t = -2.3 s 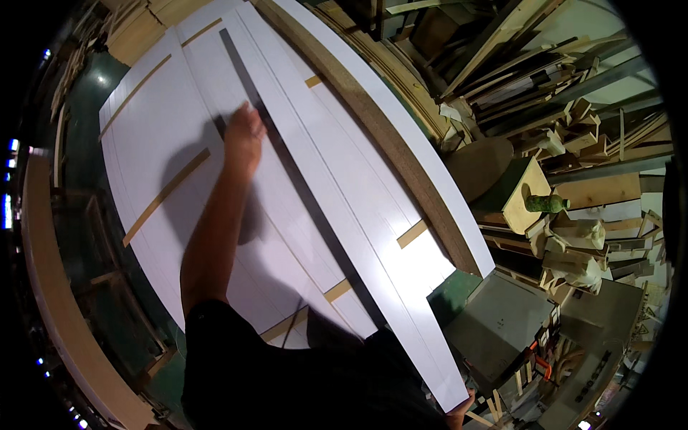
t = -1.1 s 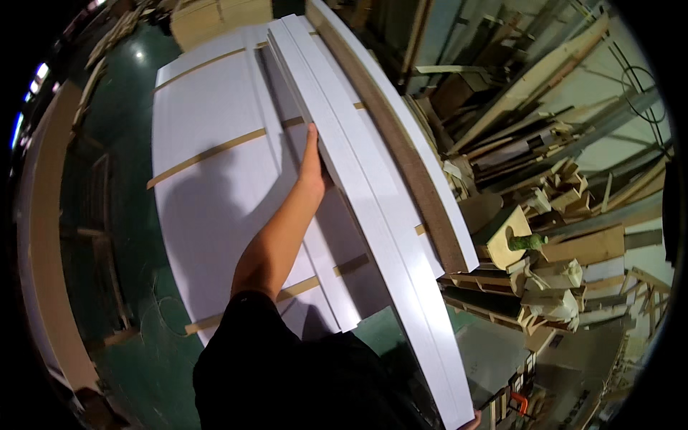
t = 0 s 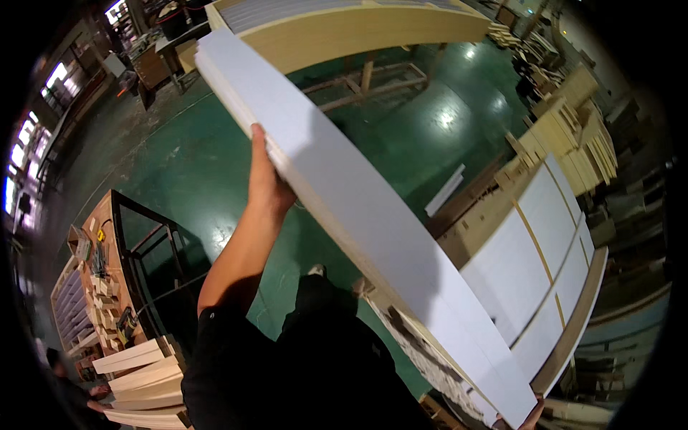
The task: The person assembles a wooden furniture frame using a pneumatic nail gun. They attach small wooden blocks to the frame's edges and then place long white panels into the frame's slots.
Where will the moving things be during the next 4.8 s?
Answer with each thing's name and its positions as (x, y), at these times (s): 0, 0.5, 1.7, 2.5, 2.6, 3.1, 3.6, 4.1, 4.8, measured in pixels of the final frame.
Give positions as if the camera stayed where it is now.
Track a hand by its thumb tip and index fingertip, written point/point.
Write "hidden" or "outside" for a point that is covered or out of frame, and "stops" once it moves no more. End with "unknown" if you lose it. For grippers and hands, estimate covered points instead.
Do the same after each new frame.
stack of long white panels: (357, 204) (312, 191) (285, 105) (277, 106) (283, 112) (328, 128) (324, 120) (310, 107) (288, 106)
left hand: (252, 126)/(288, 123) (180, 88)/(198, 87) (214, 14)/(219, 23) (231, 21)/(235, 32) (232, 15)/(221, 24) (272, 14)/outside (283, 12)/outside (287, 5)/outside (288, 1)/outside
right hand: (536, 392)/(521, 384) (516, 188)/(501, 188) (432, 11)/(424, 17) (433, 9)/(425, 16) (440, 9)/(430, 18) (438, 29)/(429, 26) (436, 26)/(431, 25) (378, 5)/outside outside

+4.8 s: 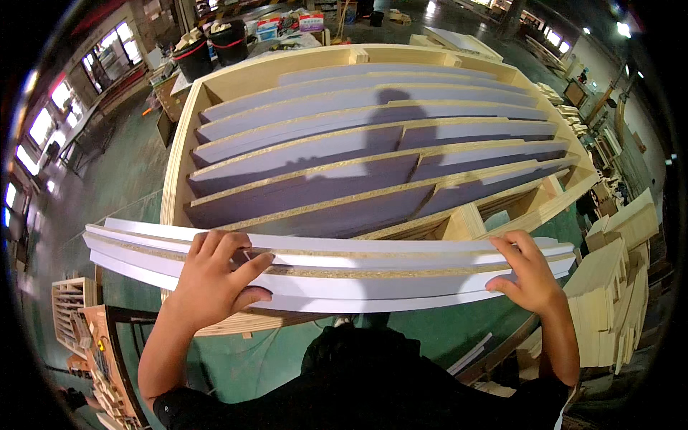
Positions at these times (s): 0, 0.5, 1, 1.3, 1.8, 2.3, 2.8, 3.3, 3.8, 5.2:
long white chipboard panel: (333, 261) (279, 267) (332, 173) (428, 130) (530, 150) (501, 134) (503, 155) (495, 169) (496, 166) (482, 173)
left hand: (269, 298)/(266, 254) (250, 287)/(227, 251) (262, 214)/(223, 168) (371, 134)/(342, 106) (493, 171)/(459, 123) (494, 149)/(474, 125) (489, 162)/(470, 158) (478, 182)/(464, 168) (470, 180)/(467, 159) (459, 181)/(449, 167)
right hand: (488, 287)/(495, 245) (498, 281)/(507, 253) (581, 213)/(595, 185) (572, 166)/(583, 149) (592, 172)/(604, 158) (583, 156)/(591, 143) (556, 145)/(561, 133) (542, 157)/(545, 144) (546, 160)/(544, 147) (561, 159)/(555, 153)

